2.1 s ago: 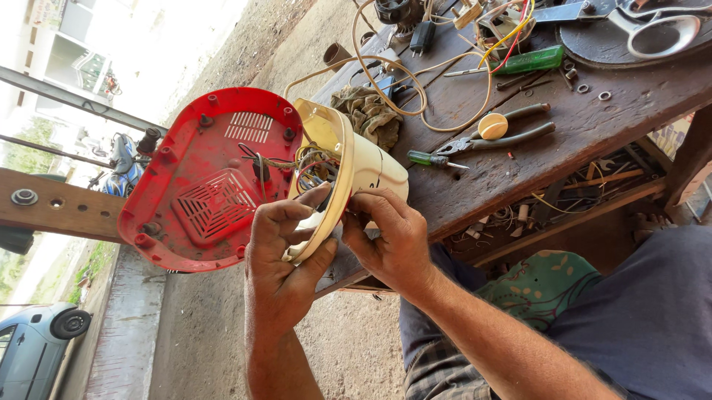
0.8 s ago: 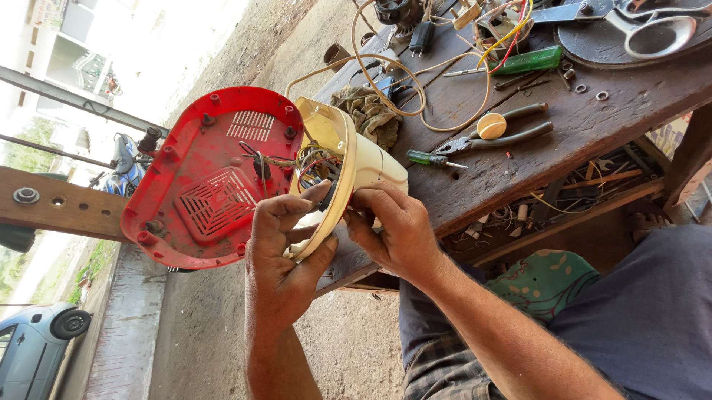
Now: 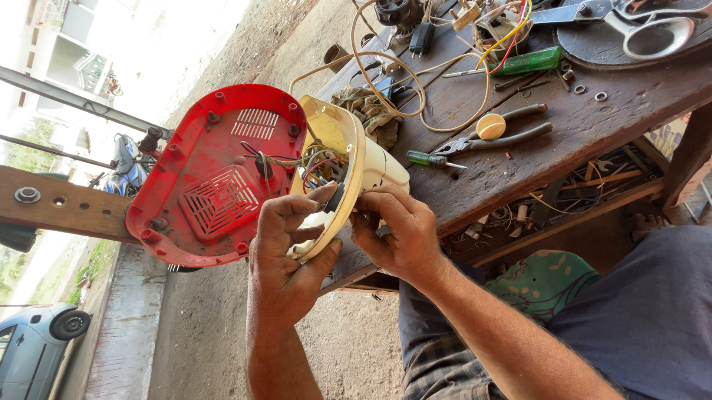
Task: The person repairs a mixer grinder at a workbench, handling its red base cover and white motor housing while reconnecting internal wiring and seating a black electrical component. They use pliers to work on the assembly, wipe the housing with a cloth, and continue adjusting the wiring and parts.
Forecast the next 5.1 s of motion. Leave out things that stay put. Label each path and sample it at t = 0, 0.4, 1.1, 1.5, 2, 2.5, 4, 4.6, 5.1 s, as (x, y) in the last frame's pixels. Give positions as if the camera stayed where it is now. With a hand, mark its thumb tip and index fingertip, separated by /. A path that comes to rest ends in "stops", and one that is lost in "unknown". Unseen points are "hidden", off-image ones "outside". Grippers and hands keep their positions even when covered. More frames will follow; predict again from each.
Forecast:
right hand: (356, 216)/(358, 202) (351, 217)/(357, 201) (349, 218)/(359, 203) (344, 206)/(339, 213) (340, 210)/(333, 216) (345, 211)/(357, 196) (345, 215)/(349, 197) (359, 200)/(344, 214) (347, 212)/(343, 206)

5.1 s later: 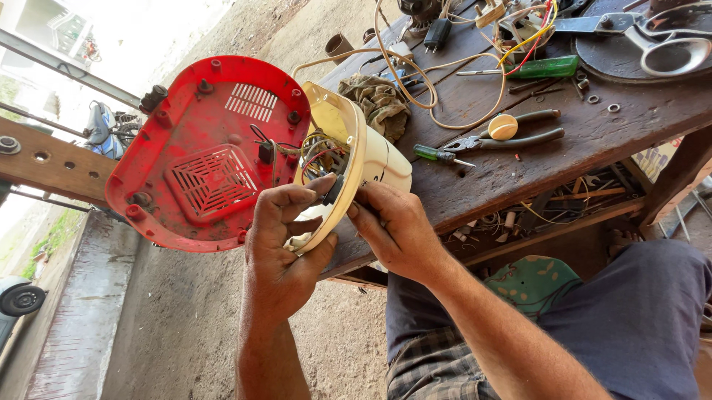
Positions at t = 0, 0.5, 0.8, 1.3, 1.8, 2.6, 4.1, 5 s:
white mixer motor housing: (354, 157) (358, 160) (365, 159) (356, 141) (337, 125) (371, 153) (379, 165) (368, 174)
left hand: (332, 235)/(308, 198) (332, 236)/(308, 197) (343, 237)/(321, 204) (396, 219)/(378, 222) (379, 179)/(366, 183) (375, 250)/(329, 229) (368, 265)/(321, 234) (353, 269)/(307, 234)
right hand: (352, 205)/(347, 198) (364, 197)/(353, 199) (364, 199)/(359, 195) (419, 177)/(406, 161) (420, 143)/(414, 136) (388, 228)/(386, 207) (417, 227)/(422, 219) (413, 237)/(421, 227)

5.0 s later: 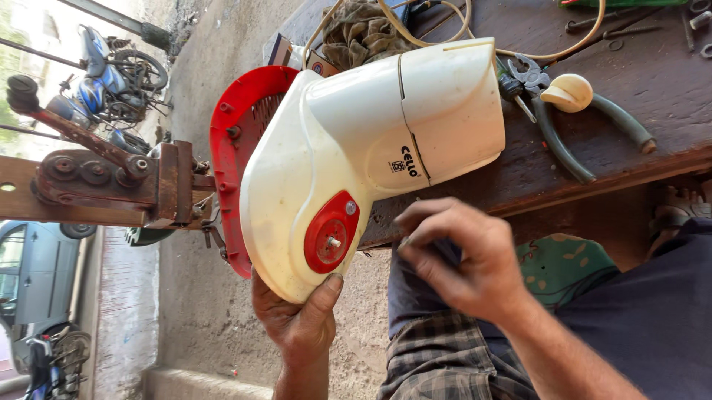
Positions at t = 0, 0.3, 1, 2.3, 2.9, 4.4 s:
white mixer motor housing: (354, 156) (352, 152) (369, 151) (302, 195) (308, 193) (366, 156)
small metal nut: (398, 243) (361, 272) (373, 242) hidden hidden (387, 247)
left hand: (336, 281)/(279, 239) (328, 276)/(271, 240) (374, 282)/(318, 258) (353, 301)/(284, 244) (354, 302)/(294, 249) (369, 290)/(337, 292)
right hand: (408, 249)/(417, 238) (364, 282)/(374, 271) (374, 250)/(385, 242) (465, 214)/(481, 177) (480, 216)/(492, 188) (388, 255)/(396, 244)

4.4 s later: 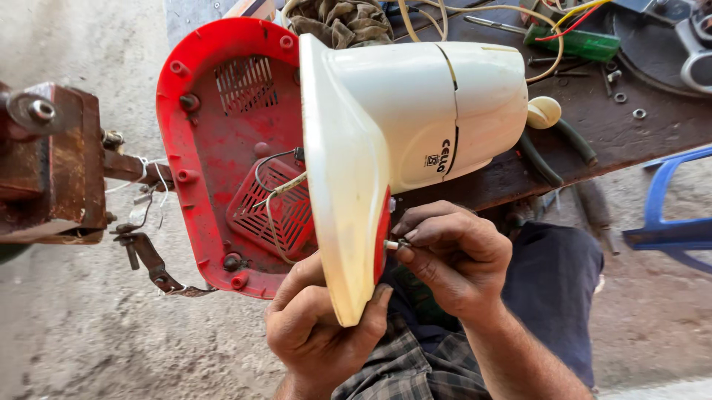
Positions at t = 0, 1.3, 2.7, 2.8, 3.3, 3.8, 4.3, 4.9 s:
small metal nut: (402, 242) (382, 244) stops
right hand: (402, 251)/(415, 238) (385, 251)/(388, 230) (381, 252)/(389, 227) (379, 253)/(389, 227) (377, 257)/(390, 227) (386, 248)/(393, 229) (385, 258)/(391, 229) (383, 258)/(390, 224)

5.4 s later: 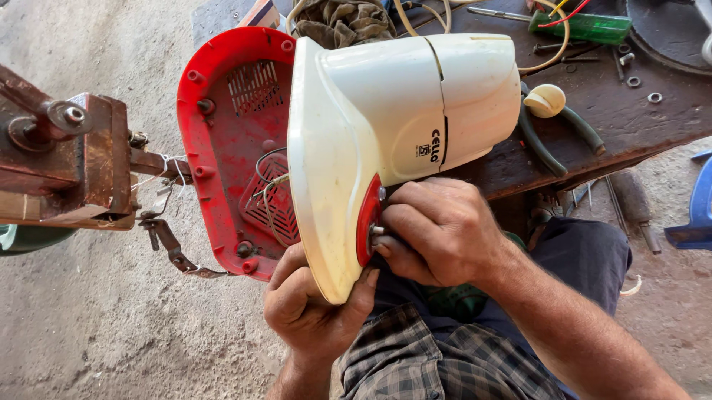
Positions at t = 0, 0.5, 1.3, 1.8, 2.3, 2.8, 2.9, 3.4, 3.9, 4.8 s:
pliers with dark green handles: (550, 129) (550, 129) (550, 129) (550, 128) (592, 52) outside (699, 125) (469, 211) (468, 221) (469, 222)
left hand: (373, 270)/(348, 276) (371, 271)/(347, 277) (368, 269)/(346, 276) (371, 264)/(325, 236) (373, 263)/(333, 215) (376, 260)/(334, 209) (375, 259)/(334, 211) (379, 256)/(340, 222) (381, 256)/(347, 229) (381, 254)/(347, 229)
right hand: (375, 238)/(385, 214) (372, 236)/(386, 215) (370, 237)/(376, 216) (529, 144)/(562, 125) (593, 50)/(612, 60) (671, 196)/(678, 127) (598, 231)/(607, 153) (502, 227)/(510, 190) (512, 237)/(517, 200) (511, 220)/(527, 192)

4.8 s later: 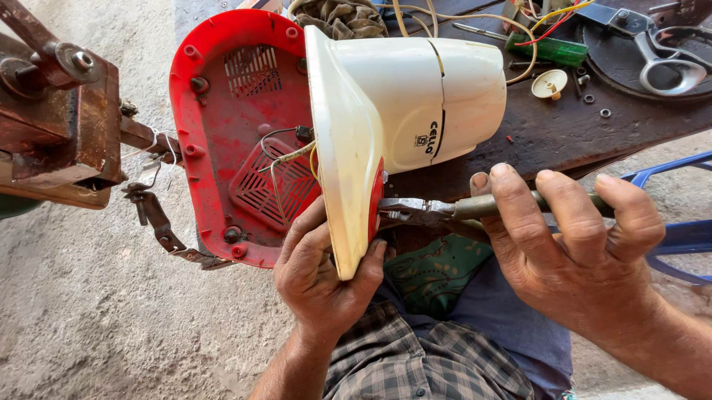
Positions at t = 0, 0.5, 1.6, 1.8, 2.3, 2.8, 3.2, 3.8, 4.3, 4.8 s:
pliers with dark green handles: (462, 211) (455, 215) (458, 211) (453, 216) (453, 212) (452, 220) (451, 224) (449, 237) (453, 250) (446, 249)
left hand: (379, 241)/(348, 214) (378, 242)/(351, 216) (380, 243)/(348, 217) (378, 244)/(348, 225) (377, 246)/(346, 221) (377, 246)/(345, 219) (377, 250)/(347, 224) (374, 261)/(349, 239) (379, 267)/(350, 247) (374, 262)/(344, 248)
right hand: (499, 210)/(514, 184) (487, 250)/(492, 224) (492, 217)/(483, 184) (503, 239)/(494, 211) (502, 254)/(485, 215) (492, 249)/(495, 217) (495, 252)/(496, 222) (503, 275)/(489, 238) (484, 311)/(483, 254) (476, 312)/(473, 259)

